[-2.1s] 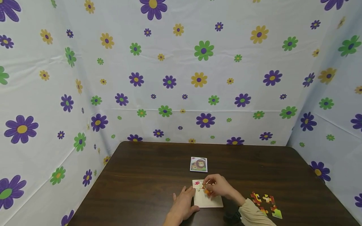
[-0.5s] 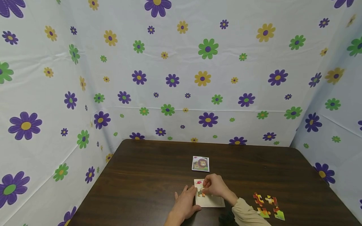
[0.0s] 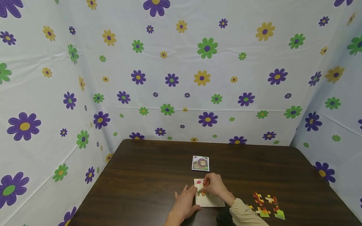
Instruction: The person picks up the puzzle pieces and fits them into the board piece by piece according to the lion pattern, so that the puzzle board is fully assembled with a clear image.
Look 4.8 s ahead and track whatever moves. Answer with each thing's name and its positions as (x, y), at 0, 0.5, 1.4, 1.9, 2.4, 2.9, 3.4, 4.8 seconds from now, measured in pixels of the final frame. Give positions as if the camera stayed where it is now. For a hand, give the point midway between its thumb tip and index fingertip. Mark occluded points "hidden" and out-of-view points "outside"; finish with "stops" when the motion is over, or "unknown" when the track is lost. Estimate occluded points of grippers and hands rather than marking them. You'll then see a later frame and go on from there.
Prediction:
red-brown lion mane puzzle piece: (259, 198) (259, 198) (259, 198) (259, 198) (259, 198) (259, 198) (258, 200) (253, 191)
right hand: (203, 191) (203, 190) (201, 193) (201, 192) (219, 187) (245, 185) (255, 195) (252, 194)

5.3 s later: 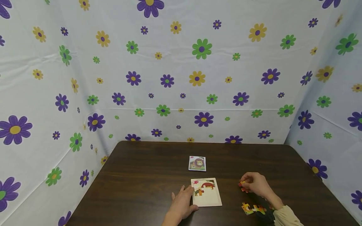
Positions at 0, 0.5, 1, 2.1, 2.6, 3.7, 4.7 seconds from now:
red-brown lion mane puzzle piece: (243, 186) (232, 181) (223, 183) (206, 190) (205, 191) stops
right hand: (243, 186) (233, 180) (223, 182) (207, 191) (206, 190) (205, 185) (204, 190)

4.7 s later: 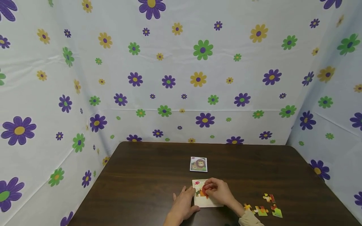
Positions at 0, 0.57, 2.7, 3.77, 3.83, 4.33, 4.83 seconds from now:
yellow and brown lion face puzzle piece: (269, 198) (269, 198) (267, 191) (231, 185) (229, 186) (217, 193) (213, 192)
right hand: (205, 190) (234, 182) (269, 191) (233, 184) (232, 184) (220, 192) (215, 192)

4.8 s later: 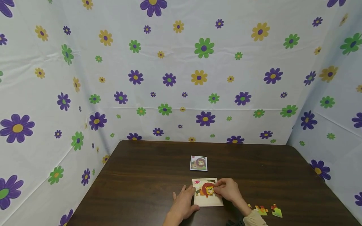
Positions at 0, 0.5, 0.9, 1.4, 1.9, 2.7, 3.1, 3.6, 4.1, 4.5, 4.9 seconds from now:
orange lion cub corner puzzle piece: (249, 207) (249, 207) (249, 207) (249, 207) (249, 207) (249, 207) (249, 207) (249, 207) (250, 207) (244, 200) (238, 193)
right hand: (215, 192) (215, 191) (215, 191) (212, 190) (213, 190) (230, 195) (242, 204) (247, 209) (250, 213) (245, 205) (239, 198)

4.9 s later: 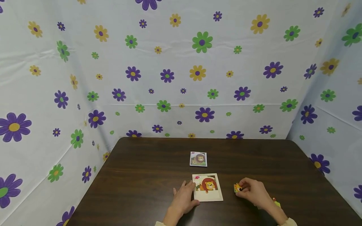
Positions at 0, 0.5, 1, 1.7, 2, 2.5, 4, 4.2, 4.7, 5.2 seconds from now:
orange lion cub corner puzzle piece: (238, 188) (224, 188) (224, 189) (218, 187) (211, 188) (200, 192) stops
right hand: (238, 193) (224, 189) (224, 188) (220, 188) (212, 189) (202, 193) (198, 193) stops

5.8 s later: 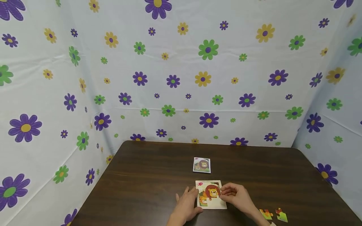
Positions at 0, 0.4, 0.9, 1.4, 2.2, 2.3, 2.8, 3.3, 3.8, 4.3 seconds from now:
yellow-green puzzle piece with white tab: (266, 214) (266, 214) (265, 215) (264, 208) (258, 205) (257, 203) (245, 193) (234, 187) (221, 195) (211, 200)
right hand: (221, 196) (248, 201) (268, 211) (268, 212) (262, 209) (261, 208) (247, 194) (237, 187) (223, 195) (213, 200)

